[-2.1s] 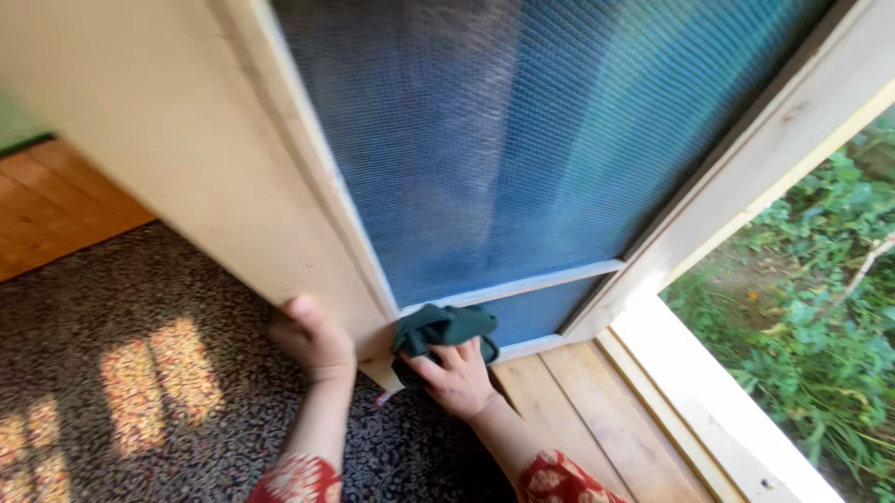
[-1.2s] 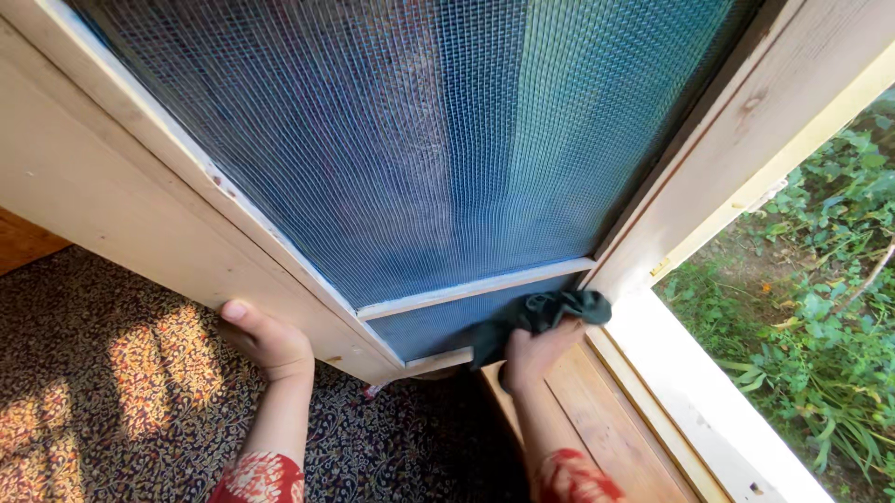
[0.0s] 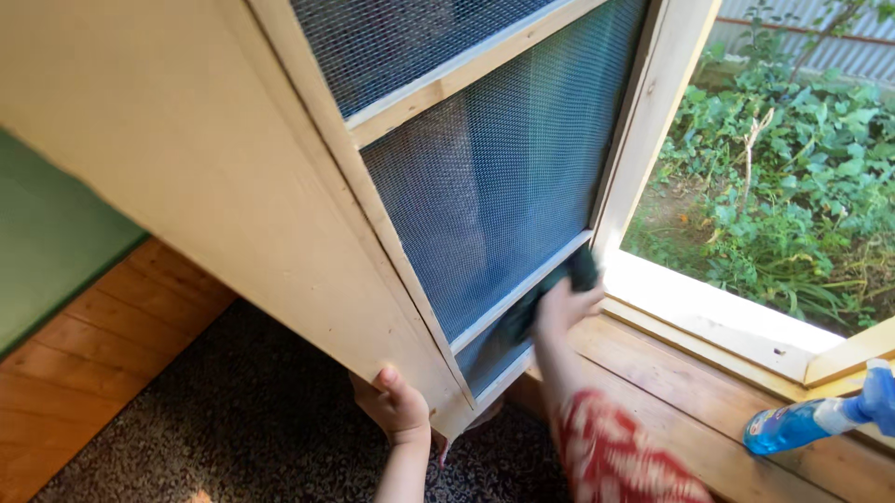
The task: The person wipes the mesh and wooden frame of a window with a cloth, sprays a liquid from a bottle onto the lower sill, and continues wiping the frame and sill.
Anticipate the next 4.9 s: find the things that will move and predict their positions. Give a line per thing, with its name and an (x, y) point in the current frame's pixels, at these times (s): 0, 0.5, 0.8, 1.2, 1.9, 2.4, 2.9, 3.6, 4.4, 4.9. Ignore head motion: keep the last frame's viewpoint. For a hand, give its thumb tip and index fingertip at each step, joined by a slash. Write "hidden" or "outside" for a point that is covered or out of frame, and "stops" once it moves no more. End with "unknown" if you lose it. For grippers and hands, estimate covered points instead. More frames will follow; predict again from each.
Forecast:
dark green cloth: (554, 289) (488, 350) (561, 275) (598, 245) (588, 279) (583, 299) (573, 317) (579, 287) (575, 312) (572, 296)
wood-framed mesh window panel: (475, 161) (476, 170) (446, 146) (458, 150) (510, 174) stops
left hand: (385, 374)/(364, 344) (387, 377)/(361, 350) (514, 373)/(509, 365) (605, 274)/(616, 253) (602, 280)/(610, 259) stops
right hand: (555, 282)/(585, 273) (489, 351)/(517, 328) (554, 280)/(591, 261) (535, 295)/(559, 269) (516, 303)/(541, 279) (536, 308)/(556, 300) (545, 312)/(562, 308) (547, 306)/(560, 294) (556, 312)/(572, 306) (539, 322)/(555, 301)

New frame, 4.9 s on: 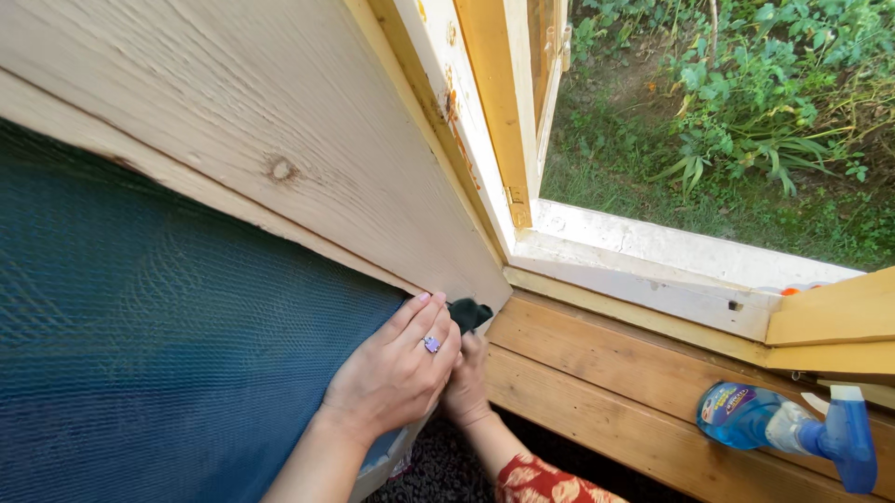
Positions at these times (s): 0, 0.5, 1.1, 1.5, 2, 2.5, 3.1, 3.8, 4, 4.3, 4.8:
dark green cloth: (467, 316) (437, 454) (411, 455) (389, 455) (393, 462) (394, 403) (396, 301) hidden outside (434, 163) (403, 102)
left hand: (450, 360)/(447, 319) (450, 353)/(443, 315) (445, 351)/(443, 319) (448, 356)/(447, 322) (450, 357)/(448, 321) (446, 341)/(457, 313) unknown
right hand: (431, 358)/(443, 331) (448, 417)/(456, 393) outside/(351, 464) (389, 502)/(379, 465) (412, 474)/(391, 447) (365, 473)/(365, 432) (424, 343)/(396, 318) unknown

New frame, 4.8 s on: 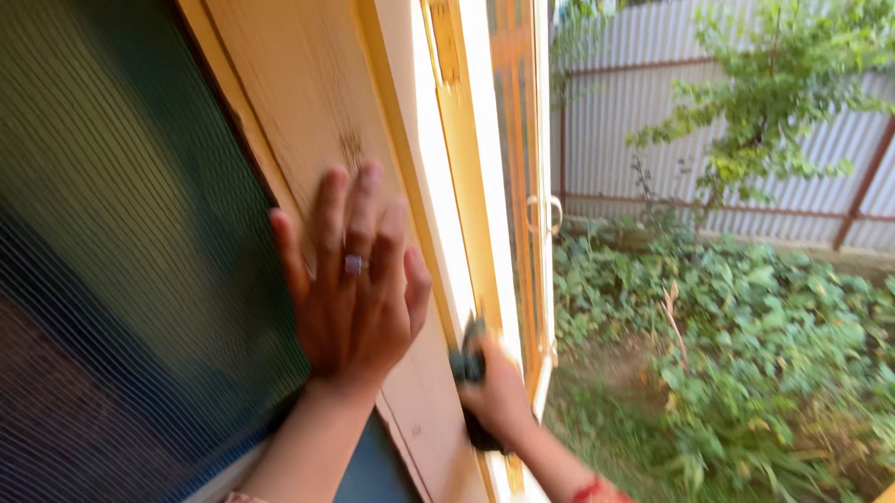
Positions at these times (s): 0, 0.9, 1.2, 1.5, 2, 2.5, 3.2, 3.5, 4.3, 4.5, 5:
dark green cloth: (471, 377) (445, 253) (441, 229) (442, 262) (445, 271) (438, 280) (379, 36) outside outside (512, 448) (503, 467)
left hand: (403, 243)/(395, 194) (390, 255)/(384, 195) (391, 254)/(388, 194) (391, 251)/(385, 199) (388, 251)/(385, 203) (376, 252)/(377, 208) (366, 250)/(364, 208) (386, 223)/(385, 174) (552, 422)/(553, 402) (559, 427)/(569, 399) (551, 418)/(563, 390)
right hand: (456, 373)/(472, 350) (435, 256)/(457, 220) (436, 244)/(436, 203) (441, 282)/(434, 249) (445, 295)/(436, 265) (443, 292)/(434, 270) (363, 51)/outside (372, 15)/outside (517, 498)/(517, 487) (496, 453)/(502, 441) (491, 443)/(498, 449)

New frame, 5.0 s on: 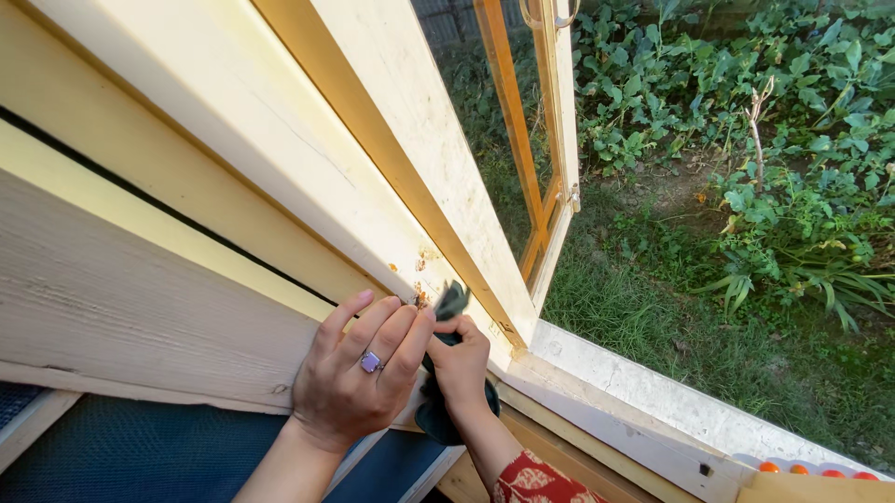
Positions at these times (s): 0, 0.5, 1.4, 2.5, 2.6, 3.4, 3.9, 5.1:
dark green cloth: (439, 356) (403, 279) (484, 386) (512, 469) (536, 429) (519, 461) outside outside
left hand: (417, 342)/(426, 310) (410, 340)/(419, 302) (464, 356)/(459, 337) (471, 356)/(468, 342) (485, 379)/(485, 366) outside outside outside/(550, 494)
right hand: (425, 334)/(436, 338) (387, 310)/(398, 314) (468, 384)/(476, 376) (509, 409)/(510, 409) (516, 420)/(520, 404) (530, 484)/(529, 471) outside outside

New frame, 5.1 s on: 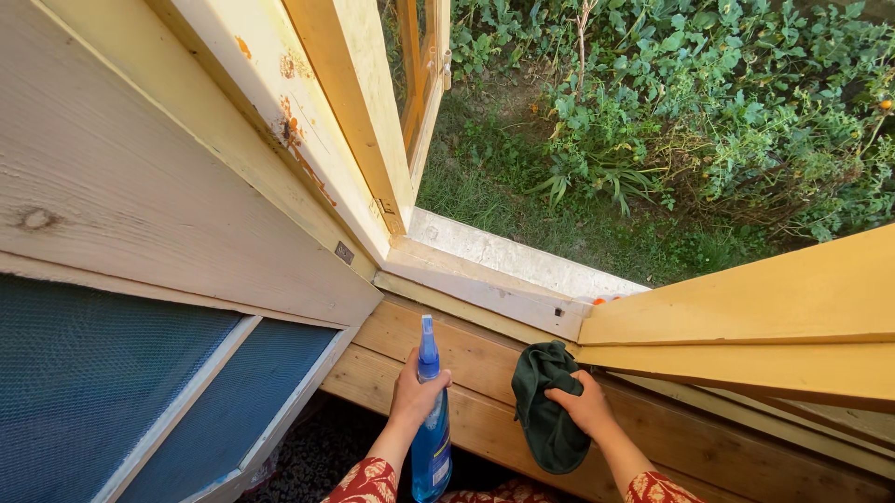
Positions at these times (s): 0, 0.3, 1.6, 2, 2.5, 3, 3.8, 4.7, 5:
dark green cloth: (547, 405) (548, 408) (578, 452) (529, 417) (540, 317) (412, 276) (464, 286) (393, 267) (401, 272)
blue spray bottle: (429, 412) (427, 407) (514, 412) (380, 364) (337, 371) stops
left hand: (449, 373)/(437, 357) (446, 365)/(428, 347) (515, 434)/(518, 391) (405, 360)/(389, 328) (386, 400)/(360, 384) (448, 323)/(447, 310) (394, 347)/(381, 336) (397, 306)/(394, 289) (403, 306)/(396, 289)
right hand: (549, 391)/(563, 389) (548, 395)/(564, 394) (584, 442)/(609, 432) (536, 417)/(551, 392) (530, 337)/(559, 295) (418, 312)/(403, 270) (466, 307)/(448, 276) (396, 299)/(393, 282) (397, 303)/(401, 295)

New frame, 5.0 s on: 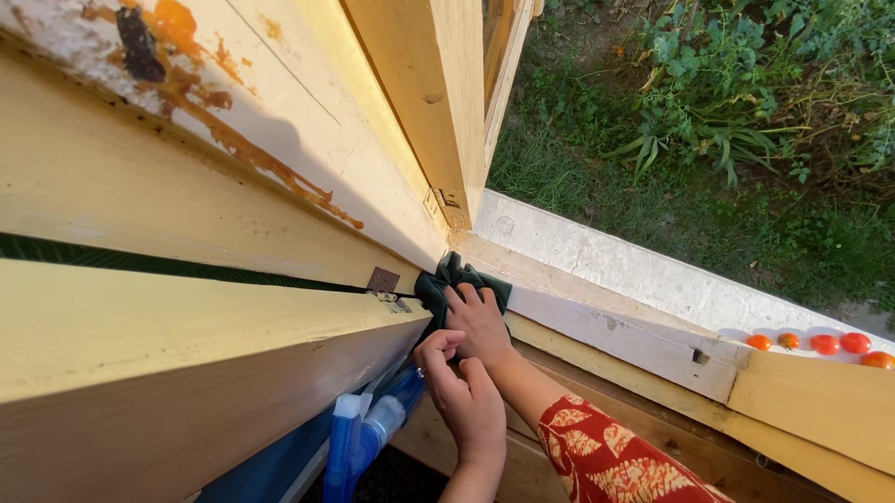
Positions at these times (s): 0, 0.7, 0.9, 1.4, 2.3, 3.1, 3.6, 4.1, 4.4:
dark green cloth: (456, 289) (476, 282) (497, 301) (475, 298) (607, 395) (552, 326) (484, 275) (523, 287) (672, 365)
left hand: (466, 361)/(457, 337) (468, 365)/(460, 342) (465, 368)/(456, 343) (462, 376)/(454, 350) (470, 366)/(463, 341) (475, 351)/(466, 330) (478, 356)/(471, 333) (492, 357)/(486, 336) (487, 354)/(480, 334)
right hand: (451, 331)/(456, 319) (443, 323)/(433, 290) (482, 341)/(465, 315) (449, 322)/(445, 294) (583, 406)/(582, 365) (558, 328)/(560, 311) (490, 291)/(491, 273) (508, 304)/(516, 286) (655, 373)/(674, 345)

